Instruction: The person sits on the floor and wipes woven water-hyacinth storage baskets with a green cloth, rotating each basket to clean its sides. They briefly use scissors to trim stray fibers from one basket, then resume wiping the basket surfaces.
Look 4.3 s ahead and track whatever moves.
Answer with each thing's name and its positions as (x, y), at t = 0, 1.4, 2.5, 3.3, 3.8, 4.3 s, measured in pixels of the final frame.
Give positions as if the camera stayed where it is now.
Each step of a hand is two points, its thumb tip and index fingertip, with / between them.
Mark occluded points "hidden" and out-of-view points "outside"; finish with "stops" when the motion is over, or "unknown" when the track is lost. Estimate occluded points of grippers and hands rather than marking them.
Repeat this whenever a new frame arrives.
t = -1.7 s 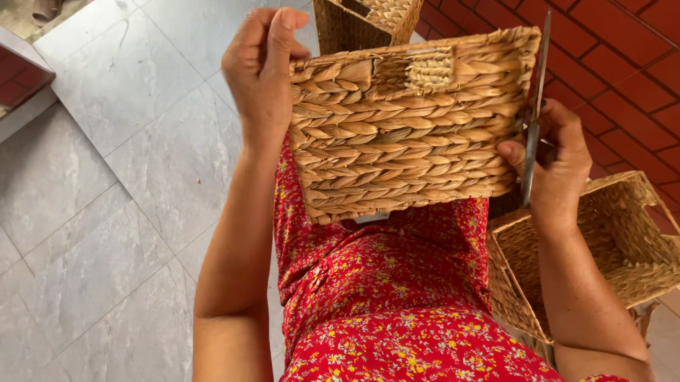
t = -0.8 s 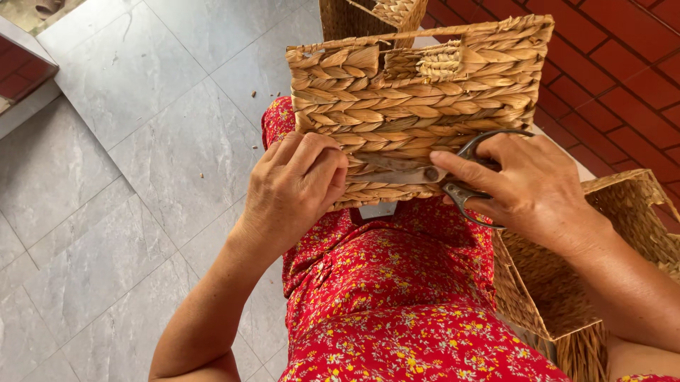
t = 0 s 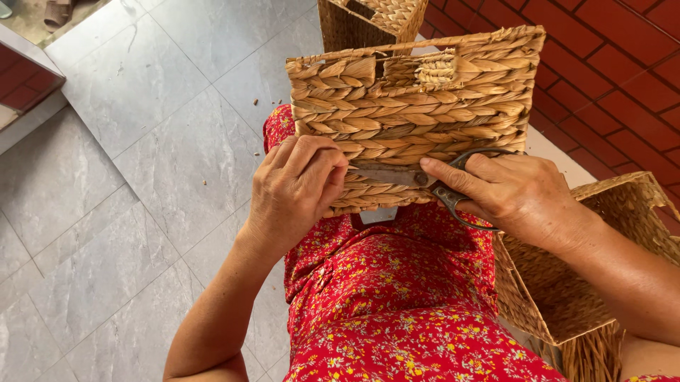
woven rectangular storage basket: (412, 119) (404, 109) (386, 105) (401, 130) (410, 136) (413, 134)
metal scissors: (422, 178) (414, 13) outside stops
green cloth: hidden hidden hidden (637, 90) (440, 132) (418, 115)
left hand: (341, 166)/(336, 162) (317, 154)/(262, 99) (288, 135)/(248, 86) (318, 117)/(279, 61) (296, 112)/(286, 73) (306, 114)/(294, 74)
right hand: (464, 210)/(425, 161) (415, 37)/(421, 16) (420, 157)/(419, 156) outside (378, 166)/(400, 112) (400, 172)/(388, 147)

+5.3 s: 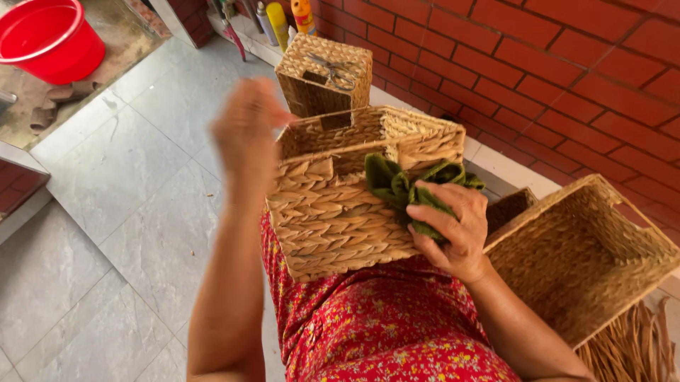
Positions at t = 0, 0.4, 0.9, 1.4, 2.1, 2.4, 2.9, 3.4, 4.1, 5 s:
woven rectangular storage basket: (361, 193) (374, 189) (371, 189) (368, 186) (373, 186) (373, 187) (359, 192) (372, 190) (381, 184) (373, 184)
green cloth: (420, 189) (331, 211) (446, 201) (304, 246) (370, 227) (343, 222) (424, 183) (400, 193) (364, 214) (371, 228)
left hand: (262, 76)/(279, 94) (326, 143)/(295, 161) (335, 151)/(316, 156) (321, 145)/(311, 151) (328, 144)/(315, 148) (325, 146)/(305, 153) (319, 145)/(310, 147) (334, 145)/(315, 151) (339, 142)/(319, 146) (328, 146)/(315, 147)
right hand: (410, 223)/(413, 206) (302, 263)/(292, 234) (448, 229)/(450, 213) (289, 298)/(270, 290) (344, 271)/(334, 254) (338, 262)/(325, 254) (401, 192)/(405, 177) (406, 190)/(406, 173) (336, 264)/(328, 236) (340, 271)/(331, 243)

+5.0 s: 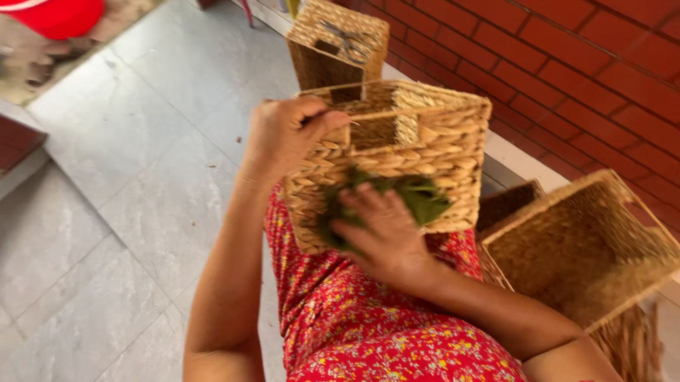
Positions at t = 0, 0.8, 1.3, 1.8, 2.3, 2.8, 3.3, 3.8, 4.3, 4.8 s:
green cloth: (380, 207) (440, 202) (322, 222) (446, 207) (353, 208) (438, 195) (348, 205) (443, 203) (331, 208) (452, 206)
right hand: (345, 249)/(339, 220) (399, 234)/(405, 207) (311, 273)/(291, 255) (410, 240)/(408, 219) (338, 253)/(321, 234) (392, 223)/(397, 200) (324, 256)/(307, 231) (415, 233)/(417, 211) (312, 261)/(287, 244) (425, 247)/(421, 223)

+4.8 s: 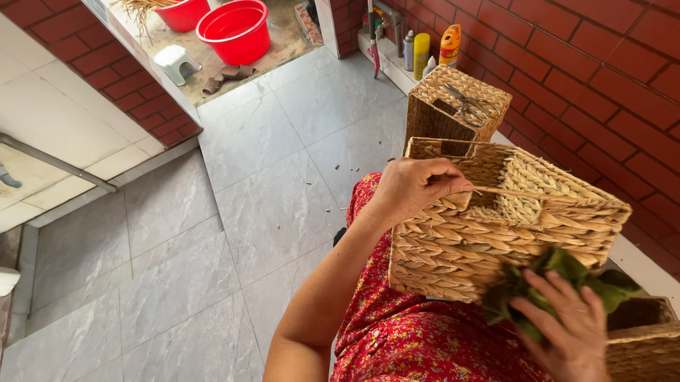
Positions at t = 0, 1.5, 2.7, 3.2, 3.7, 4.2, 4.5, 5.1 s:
woven rectangular storage basket: (501, 223) (496, 230) (492, 231) (480, 233) (473, 226) (464, 222) (478, 227) (488, 222)
green cloth: (558, 292) (454, 262) (560, 288) (549, 292) (547, 291) (580, 298) outside (653, 297)
left hand: (467, 183)/(460, 175) (452, 184)/(448, 179) (462, 184)/(454, 179) (497, 176)/(485, 173) (585, 220)/(553, 205) (466, 150)/(454, 161) (366, 146)/(364, 175) (395, 158)/(394, 172)
right hand: (514, 325)/(517, 298) (432, 300)/(414, 278) (542, 308)/(562, 285) (534, 311)/(557, 294) (540, 311)/(561, 295) (605, 297)/(612, 282) outside outside

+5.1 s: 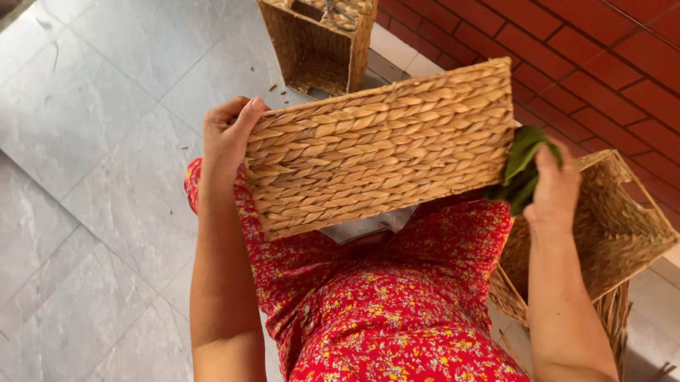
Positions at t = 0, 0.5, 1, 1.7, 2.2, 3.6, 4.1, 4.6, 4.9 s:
green cloth: (525, 168) (284, 179) (464, 125) (308, 163) (440, 136) (286, 193) (465, 119) (291, 132) (474, 93)
left hand: (253, 101)/(259, 119) (245, 105)/(250, 126) (246, 105)/(257, 122) (237, 101)/(251, 116) (240, 99)/(257, 114) (228, 100)/(245, 115) (234, 99)/(252, 112) (228, 96)/(248, 110) (236, 96)/(257, 110)
right hand: (545, 146)/(546, 133) (268, 223)/(245, 185) (455, 129)/(473, 98) (309, 206)/(292, 169) (407, 166)/(414, 146) (285, 230)/(265, 200) (433, 127)/(450, 101) (279, 182)/(261, 154) (456, 101)/(466, 77)

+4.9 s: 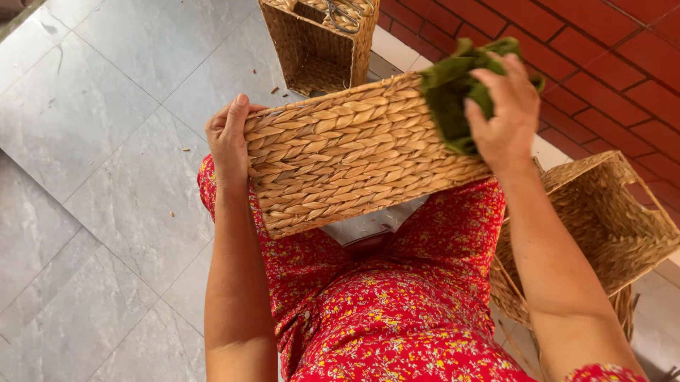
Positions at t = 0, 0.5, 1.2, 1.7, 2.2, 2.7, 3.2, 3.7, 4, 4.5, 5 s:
woven rectangular storage basket: (380, 146) (383, 138) (377, 143) (371, 136) (375, 140) (374, 132) (381, 139) (380, 133) (378, 141) (379, 139) (373, 141)
green cloth: (476, 93) (307, 136) (490, 113) (296, 189) (469, 144) (298, 188) (475, 136) (281, 173) (410, 115) (350, 122) (436, 106)
left hand: (239, 97)/(261, 111) (231, 95)/(253, 110) (235, 97)/(255, 112) (222, 98)/(242, 116) (227, 93)/(249, 110) (224, 89)/(244, 109) (237, 88)/(256, 104) (234, 88)/(254, 105) (236, 93)/(254, 109) (230, 95)/(247, 113) (232, 95)/(248, 112)
right hand: (459, 102)/(469, 77) (281, 186)/(270, 156) (485, 126)/(492, 116) (286, 247)/(267, 222) (440, 165)/(449, 150) (289, 240)/(271, 215) (431, 163)/(454, 127) (263, 229)/(240, 211) (400, 135)/(392, 111) (317, 167)/(311, 149) (427, 125)/(427, 100)

